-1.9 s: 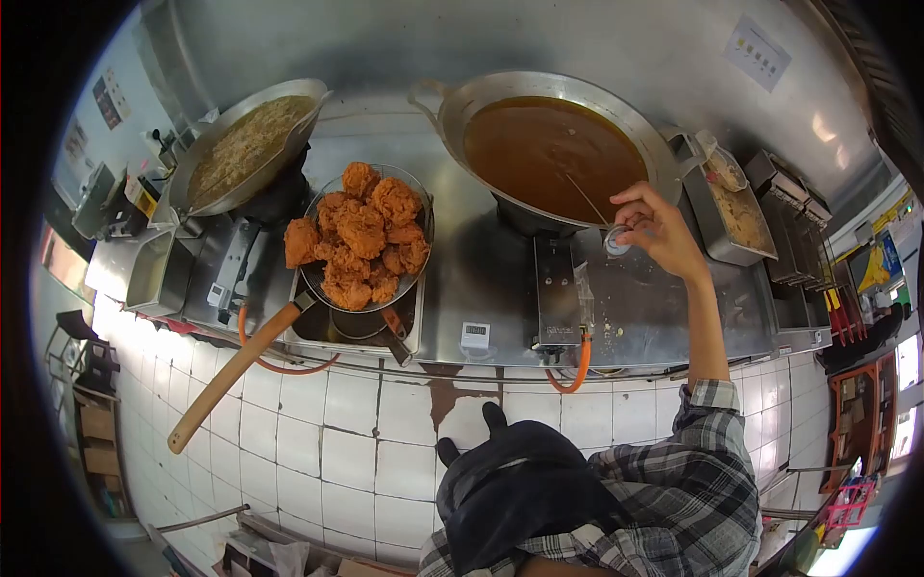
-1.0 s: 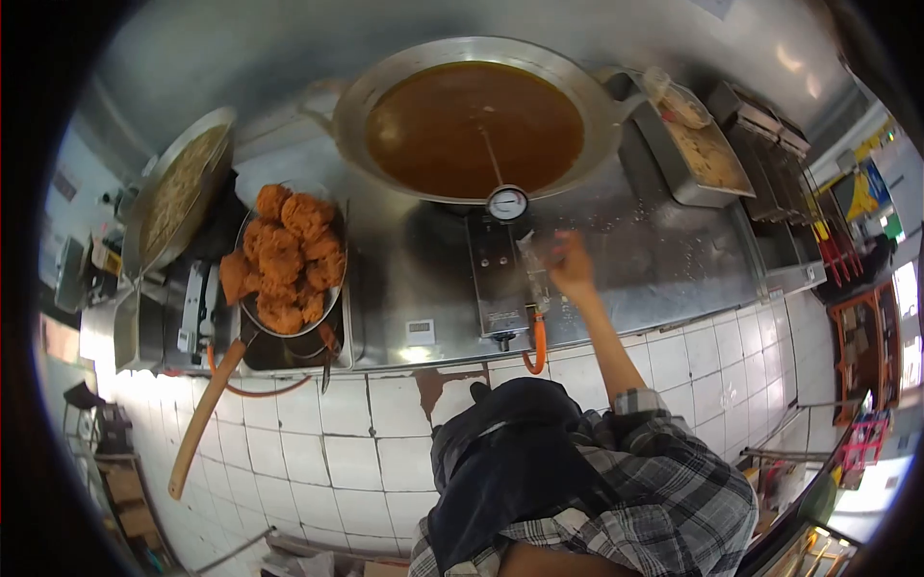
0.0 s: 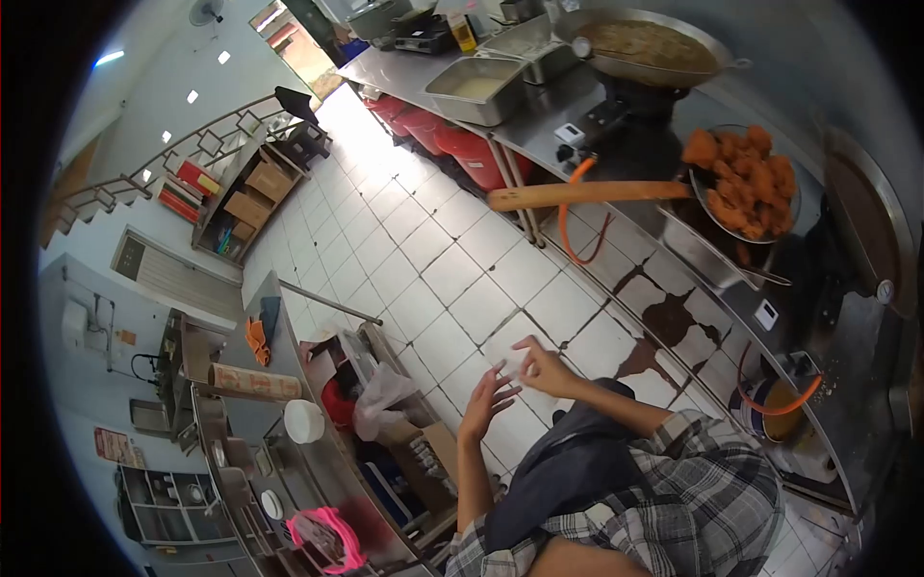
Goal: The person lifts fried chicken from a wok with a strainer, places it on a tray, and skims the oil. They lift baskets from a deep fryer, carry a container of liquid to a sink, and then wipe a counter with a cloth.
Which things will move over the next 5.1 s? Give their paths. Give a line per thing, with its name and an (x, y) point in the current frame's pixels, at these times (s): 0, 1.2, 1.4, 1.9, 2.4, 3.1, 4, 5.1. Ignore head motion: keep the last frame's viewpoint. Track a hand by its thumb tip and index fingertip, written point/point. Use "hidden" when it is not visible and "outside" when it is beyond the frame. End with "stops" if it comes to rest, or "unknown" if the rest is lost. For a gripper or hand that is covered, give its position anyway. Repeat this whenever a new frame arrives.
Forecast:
clear plastic sleeve: (508, 368) (438, 128) (444, 126) (436, 109) (356, 147) (472, 80) (298, 139) (178, 331)
steel pan of yellowish liquid: (475, 88) (475, 88) (475, 88) (475, 88) (475, 88) (482, 79) (316, 118) (173, 297)
left hand: (489, 367)/(500, 360) (429, 95)/(437, 96) (435, 91)/(444, 95) (426, 88)/(436, 92) (361, 126)/(365, 129) (460, 69)/(466, 76) (290, 133)/(290, 137) (172, 315)/(172, 316)
right hand: (527, 370)/(521, 341) (567, 159)/(584, 155) (582, 172)/(598, 174) (587, 209)/(596, 216) (495, 196)/(494, 204) (535, 87)/(547, 82) (333, 94)/(339, 93) (172, 291)/(173, 293)

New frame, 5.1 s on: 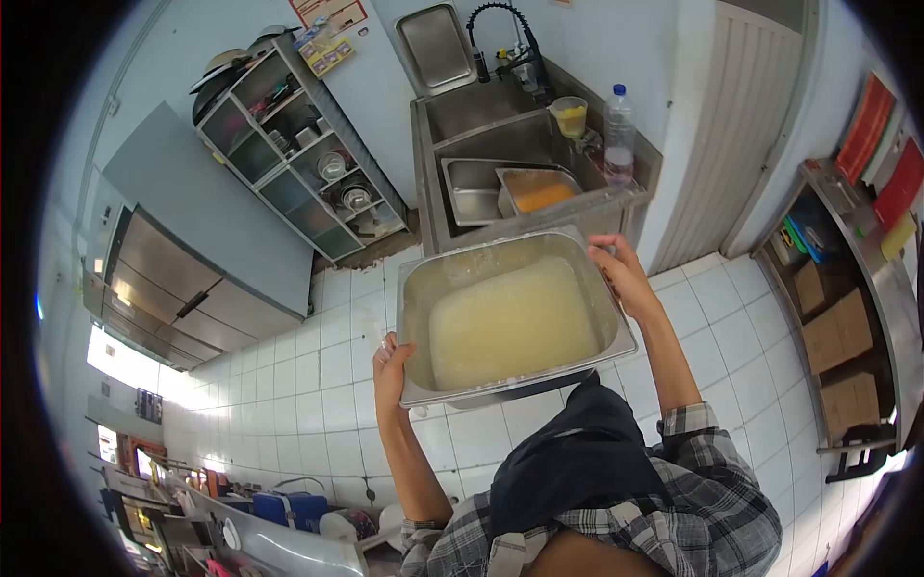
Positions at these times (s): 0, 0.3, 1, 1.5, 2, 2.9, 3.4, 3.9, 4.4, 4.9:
clear plastic sleeve: (387, 346) (418, 218) (473, 156) (520, 160) hidden hidden hidden hidden hidden hidden
steel pan of yellowish liquid: (510, 314) (507, 202) (518, 177) (549, 170) (560, 185) hidden hidden hidden hidden hidden
left hand: (415, 337)/(411, 336) (436, 214)/(432, 217) (487, 159)/(483, 158) (532, 162)/(525, 161) (547, 183)/(544, 177) (812, 486)/(813, 481) outside outside unknown
right hand: (592, 246)/(594, 238) (559, 149)/(560, 148) (556, 153)/(563, 162) (594, 181)/(597, 170) (584, 459)/(592, 467) outside outside outside unknown

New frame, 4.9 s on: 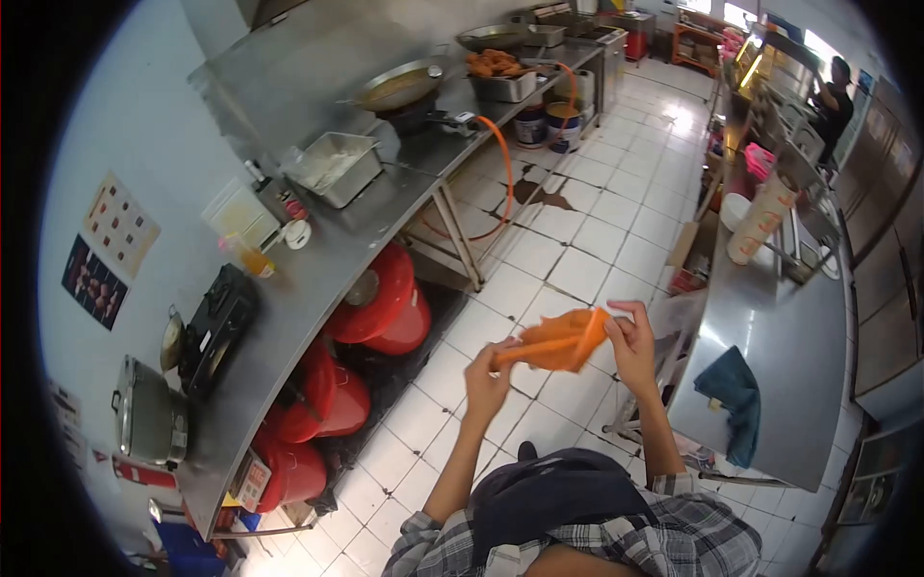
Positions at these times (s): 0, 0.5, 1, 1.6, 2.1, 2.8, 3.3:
orange cloth: (557, 340) (383, 329) (325, 281) (404, 196) (386, 210) (421, 185) (607, 288)
left hand: (515, 353)/(515, 349) (339, 296)/(336, 293) (332, 273)/(309, 272) (416, 183)/(408, 172) (384, 207)/(377, 196) (322, 182)/(331, 183) (478, 177)/(483, 180)
right hand: (607, 319)/(609, 303) (432, 277)/(436, 260) (440, 210)/(434, 198) (480, 202)/(483, 196) (379, 199)/(385, 186) (410, 174)/(413, 165) (621, 260)/(626, 270)

